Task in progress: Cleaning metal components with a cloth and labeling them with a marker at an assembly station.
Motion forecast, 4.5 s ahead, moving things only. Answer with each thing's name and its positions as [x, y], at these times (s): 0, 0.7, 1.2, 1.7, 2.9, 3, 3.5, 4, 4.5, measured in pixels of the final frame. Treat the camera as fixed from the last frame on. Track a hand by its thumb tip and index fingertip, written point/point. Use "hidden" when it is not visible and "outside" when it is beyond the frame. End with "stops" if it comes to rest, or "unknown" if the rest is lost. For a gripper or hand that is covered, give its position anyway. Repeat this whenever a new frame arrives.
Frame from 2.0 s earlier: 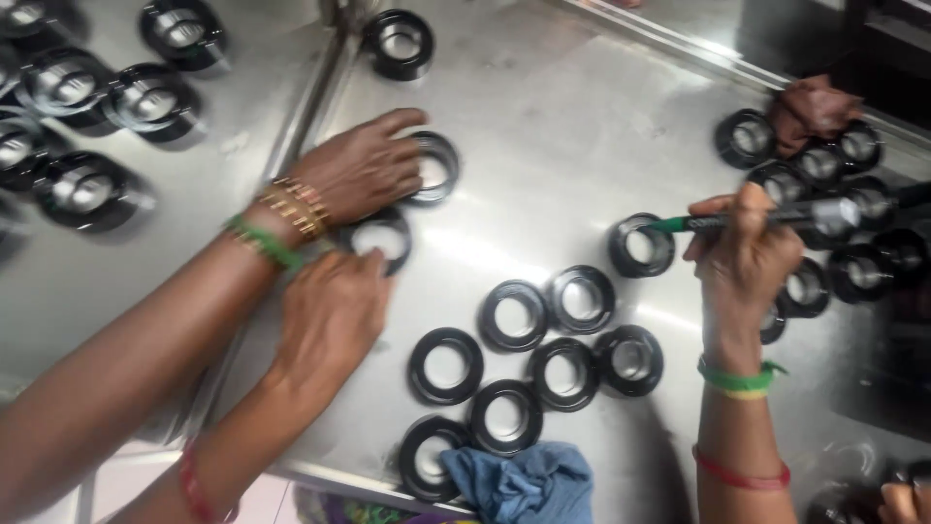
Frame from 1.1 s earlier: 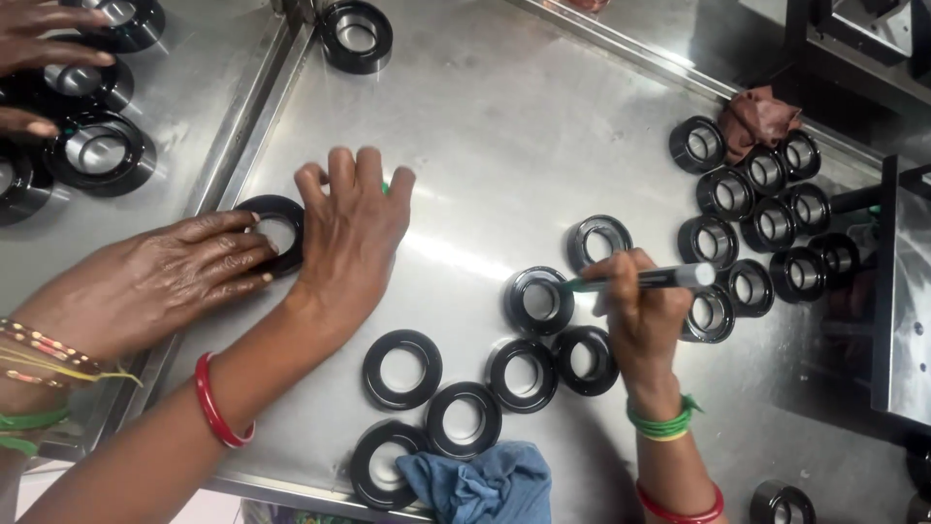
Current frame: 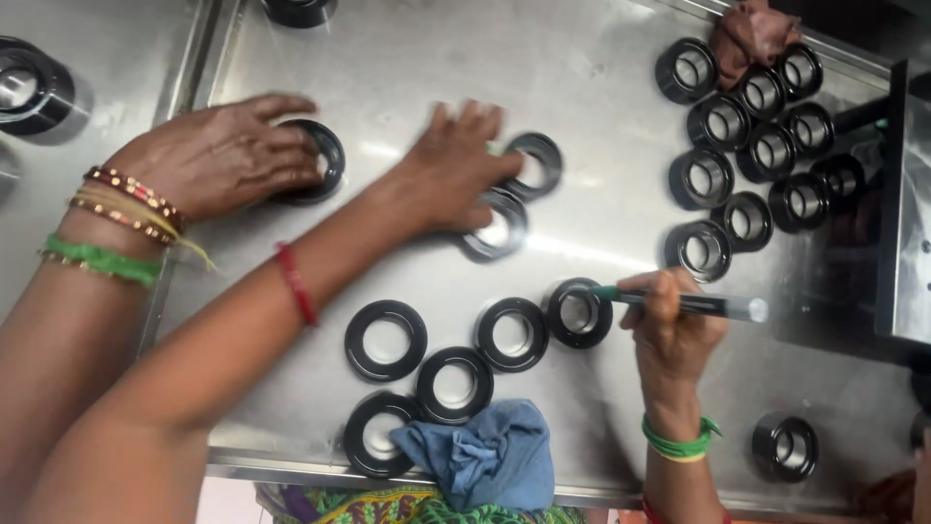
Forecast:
green marker: [676, 301] [682, 348] [547, 326] [460, 319] [504, 365] [582, 357] [666, 359] [770, 414] [653, 386]
green marker cap: hidden hidden [397, 187] [344, 265] [396, 318] [409, 321] [460, 346] [372, 186] [340, 354]
black metal ring: [529, 164] [390, 135] [390, 135] [390, 135] [390, 135] [390, 135] hidden hidden hidden
black metal ring: [492, 224] [270, 175] [270, 175] hidden hidden hidden hidden hidden hidden
black metal ring: [386, 341] [386, 341] [386, 341] [386, 341] [384, 352] [379, 331] [352, 232] [327, 141] hidden
black metal ring: [511, 333] [511, 333] [511, 333] [511, 333] [511, 333] [511, 333] [504, 337] [386, 228] [266, 172]
black metal ring: [579, 313] [550, 319] [396, 214] [352, 225] [352, 225] [352, 225] [352, 225] [418, 175] [295, 111]
black metal ring: [454, 384] [454, 384] [454, 384] [454, 384] [454, 384] [454, 384] [444, 399] [341, 317] [232, 231]
black metal ring: [383, 434] [383, 434] [383, 434] [383, 434] [383, 434] [383, 434] [383, 434] [383, 434] [363, 451]
black metal ring: hidden hidden [705, 433] [705, 433] [705, 433] [705, 433] [705, 433] [705, 433] [655, 350]
black metal ring: [786, 445] [786, 445] [786, 445] [786, 445] [786, 445] [786, 445] [786, 445] [786, 445] [635, 417]
left hand: [474, 218]/[511, 174] [544, 316]/[569, 306] [435, 237]/[417, 233] [333, 307]/[363, 268] [393, 352]/[413, 334] [405, 354]/[427, 340] [430, 399]/[471, 389] [374, 235]/[392, 214] [354, 424]/[371, 372]
right hand: [662, 274]/[630, 291] [680, 319]/[632, 330] [516, 310]/[512, 321] [414, 308]/[412, 316] [472, 347]/[469, 355] [539, 337]/[520, 347] [645, 333]/[633, 321] [750, 382]/[750, 367] [633, 367]/[643, 354]

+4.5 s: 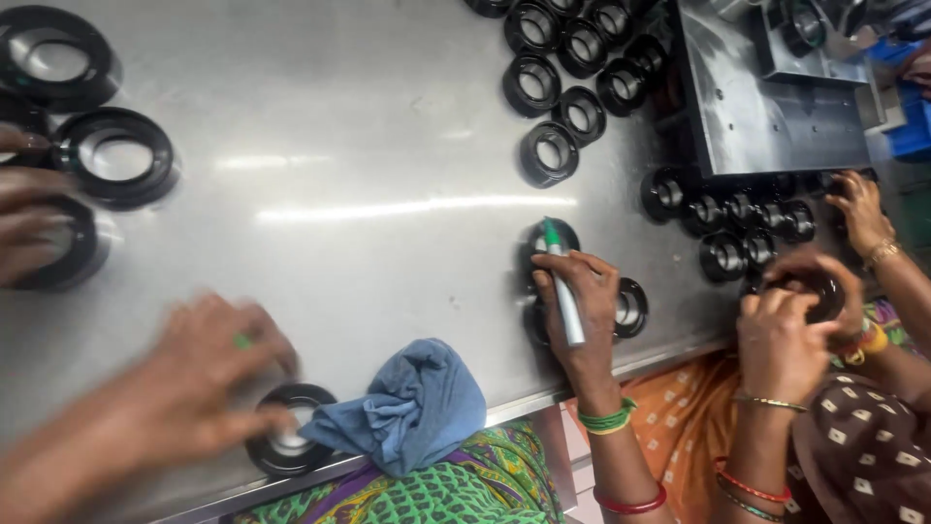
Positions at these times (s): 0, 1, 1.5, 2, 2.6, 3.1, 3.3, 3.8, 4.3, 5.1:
green marker: [561, 284] [466, 260] [377, 222] [254, 277] [231, 155] [191, 124] [196, 5] [259, 84] [328, 187] [348, 268]
green marker cap: [242, 342] [165, 341] [117, 341] hidden hidden [200, 368] [131, 332] hidden hidden hidden
black metal ring: [294, 429] [351, 309] [236, 315] [236, 322] [204, 340] [155, 357] [137, 389] [137, 389] [137, 389] [137, 347]
black metal ring: [550, 247] [366, 239] [168, 239] [168, 239] [168, 239] [168, 239] [168, 239] [212, 258] [194, 212] [170, 237]
black metal ring: [550, 316] [403, 319] [118, 411] stops
black metal ring: [620, 306] [448, 255] [69, 318] stops
left hand: [279, 407]/[285, 351] [355, 298]/[350, 234] [181, 325]/[130, 272] [272, 379]/[202, 326] [269, 373]/[249, 345] [271, 389]/[236, 339] [211, 325]/[169, 292] [253, 344]/[221, 279] [232, 278]/[233, 226] [212, 289]/[220, 269]
right hand: [541, 272]/[546, 257] [442, 255]/[442, 237] [345, 224]/[331, 216] [198, 285]/[241, 283] [166, 155]/[208, 176] [125, 121]/[172, 145] outside/[180, 38] [204, 76]/[232, 116] [272, 191]/[297, 202] [294, 274]/[317, 274]

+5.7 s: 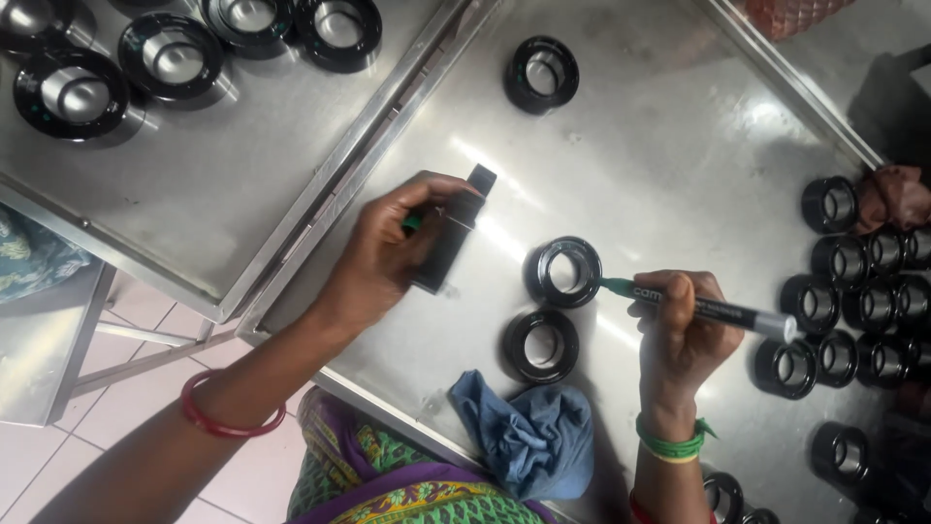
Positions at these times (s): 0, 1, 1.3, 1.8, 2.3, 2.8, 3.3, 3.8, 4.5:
green marker: [698, 307] [587, 302] [463, 123] [295, 62] outside [586, 74] [234, 182] [502, 225] [557, 206]
green marker cap: [410, 223] hidden hidden hidden hidden hidden [62, 83] [330, 169] [437, 200]
black metal ring: [541, 74] [541, 74] [541, 74] [541, 74] [541, 74] [569, 35] [251, 96] [202, 73] [202, 73]
black metal ring: [438, 255] [211, 164] [187, 177] [188, 141] outside hidden hidden hidden hidden
black metal ring: [468, 201] [155, 64] [117, 91] [91, 121] hidden hidden hidden hidden hidden
black metal ring: [541, 345] [497, 323] [332, 161] [225, 97] outside hidden hidden hidden hidden
black metal ring: [564, 272] [536, 241] [410, 32] [353, 11] outside hidden hidden hidden hidden
left hand: [465, 231]/[476, 203] [263, 144]/[246, 99] [253, 158]/[231, 117] [238, 134]/[198, 110] outside outside [142, 102]/[112, 43] [378, 162]/[365, 88] [430, 193]/[433, 145]
right hand: [671, 280]/[645, 282] [540, 281]/[570, 282] [449, 159]/[478, 140] [357, 101]/[356, 78] outside [513, 81]/[540, 73] [286, 161]/[288, 158] [555, 75]/[488, 142] [528, 124]/[482, 163]

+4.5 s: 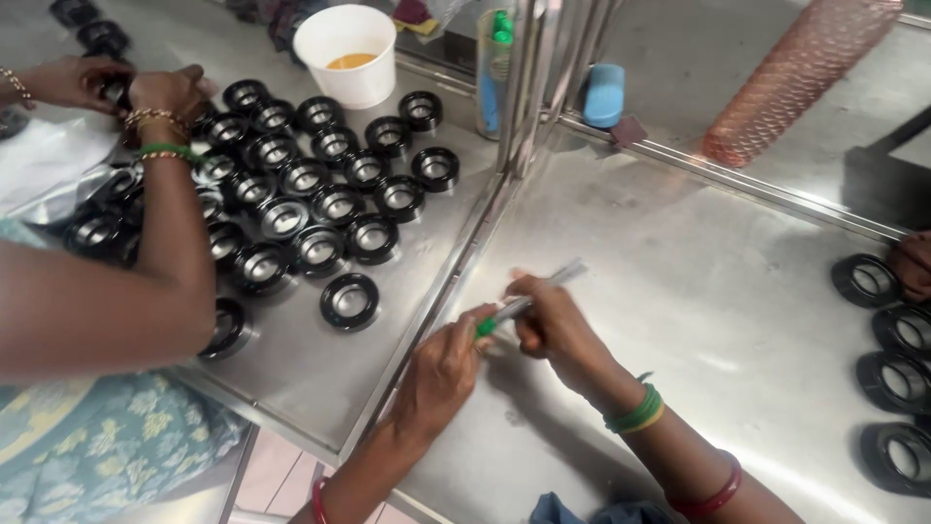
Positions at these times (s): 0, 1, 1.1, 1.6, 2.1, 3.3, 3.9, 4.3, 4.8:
green marker: [532, 297] [496, 172] [470, 180] [467, 186] stops
green marker cap: [486, 326] hidden hidden hidden [448, 212] stops
black metal ring: hidden hidden hidden [820, 467] [616, 325] [522, 249] stops
black metal ring: hidden hidden hidden outside [680, 373] [613, 268] stops
black metal ring: hidden hidden hidden [704, 495] [568, 386] [418, 323] [439, 318] [454, 314] [473, 309]
black metal ring: hidden hidden hidden outside [639, 432] [476, 312] [525, 295] stops
black metal ring: hidden hidden hidden hidden [722, 510] [499, 335] [581, 310] stops
black metal ring: [867, 279] [867, 279] [867, 279] [867, 279] [867, 279] [867, 279] [867, 279] [826, 251] [777, 322]
black metal ring: hidden [856, 349] [856, 349] [856, 349] [856, 349] [856, 349] [856, 349] [827, 354] [804, 390]
black metal ring: hidden [867, 304] [867, 304] [867, 304] [867, 304] [867, 304] [867, 304] [860, 321] [847, 352]
black metal ring: hidden [921, 283] [921, 283] [921, 283] [921, 283] [921, 283] [921, 283] [921, 283] [867, 318]
black metal ring: hidden outside outside outside outside outside [930, 352] [922, 361] [911, 374]
black metal ring: hidden [921, 398] [921, 398] [921, 398] [921, 398] [921, 398] [921, 398] [921, 398] [877, 501]
black metal ring: hidden [868, 416] [868, 416] [868, 416] [868, 416] [868, 416] [868, 416] [868, 416] outside
left hand: [484, 332]/[479, 302] [488, 192]/[480, 184] [465, 196]/[450, 200] [677, 313]/[694, 293] [657, 451]/[670, 396] [484, 395]/[496, 376] [803, 361]/[818, 332] [879, 329]/[867, 292] [797, 380]/[789, 344]
right hand: [526, 274]/[510, 304] [671, 384]/[660, 387] [700, 407]/[690, 409] outside outside/[752, 513] [695, 316]/[722, 267] [920, 291]/outside [896, 309]/[929, 297] [856, 364]/[874, 346]

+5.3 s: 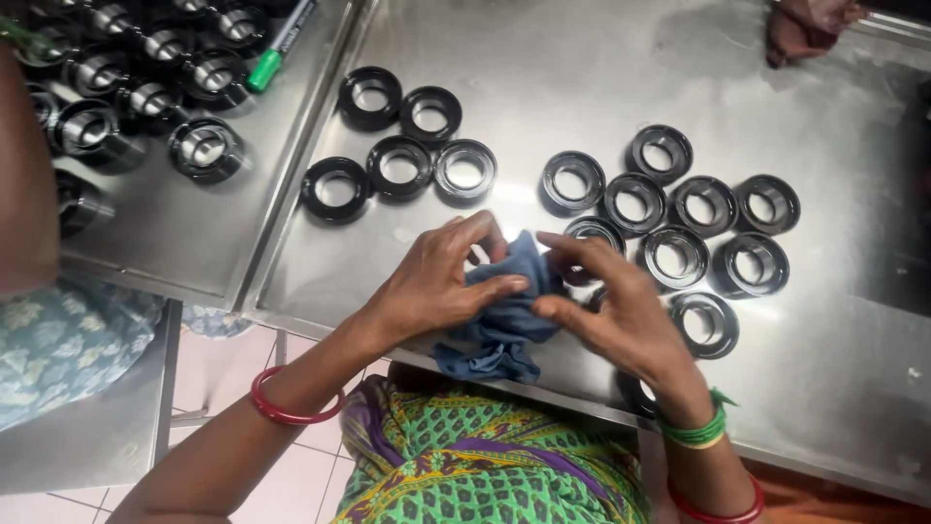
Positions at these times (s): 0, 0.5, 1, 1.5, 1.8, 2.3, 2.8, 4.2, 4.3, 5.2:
blue cloth: [502, 309] [673, 297] [648, 400] [749, 371] [605, 313] [660, 330] [614, 322] [680, 383] [622, 369] [575, 362]
black metal ring: [572, 182] [572, 182] [572, 182] [531, 233] [545, 270] [565, 271] [589, 308] [447, 235] stops
black metal ring: [594, 243] [594, 243] [594, 243] [594, 243] [594, 243] [594, 243] [594, 243] [555, 264] [554, 274] [574, 299]
left hand: [526, 287]/[491, 258] [619, 290]/[620, 216] [647, 396]/[630, 368] [548, 270]/[536, 252] [533, 219]/[542, 257] [560, 243]/[556, 268] [576, 231]/[590, 252] [567, 308]/[546, 293] [554, 269]/[541, 292] [548, 258]/[561, 281]
right hand: [549, 290]/[558, 249] [742, 247]/[732, 228] [621, 456]/[592, 400] [718, 395]/[717, 385] [585, 306]/[592, 279] [587, 301]/[583, 278] [635, 272]/[614, 265] [665, 346]/[685, 321] [613, 340]/[629, 314] [607, 278]/[581, 281]

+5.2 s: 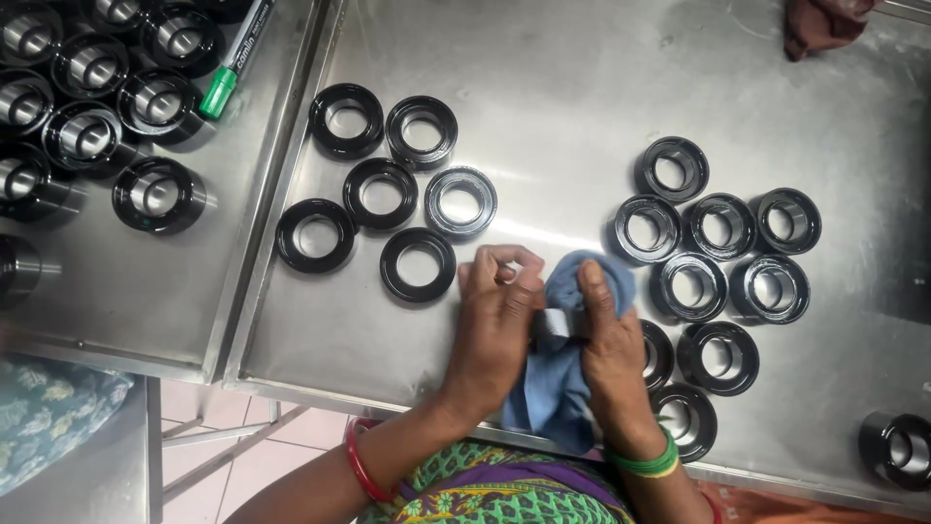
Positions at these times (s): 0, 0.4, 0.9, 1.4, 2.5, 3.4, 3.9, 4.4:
blue cloth: [570, 342] [560, 374] [591, 345] [642, 308] [631, 314] [630, 314] [609, 301] [584, 330]
black metal ring: [554, 323] [554, 306] [559, 310] hidden [567, 203] [478, 65] stops
black metal ring: [644, 229] [644, 229] [644, 229] [644, 229] [644, 229] [601, 264] [609, 347] [600, 291]
left hand: [526, 269]/[544, 290] [508, 261]/[533, 276] [529, 244]/[582, 271] [604, 294]/[623, 231] [579, 227]/[574, 193] [529, 203]/[540, 244] [555, 259]/[561, 295] [525, 218]/[564, 243]
right hand: [598, 275]/[570, 276] [623, 271]/[557, 284] [531, 345]/[562, 296] [593, 287]/[597, 270] [622, 284]/[642, 254] [587, 317]/[596, 275] [591, 270]/[577, 267] [651, 266]/[594, 275]

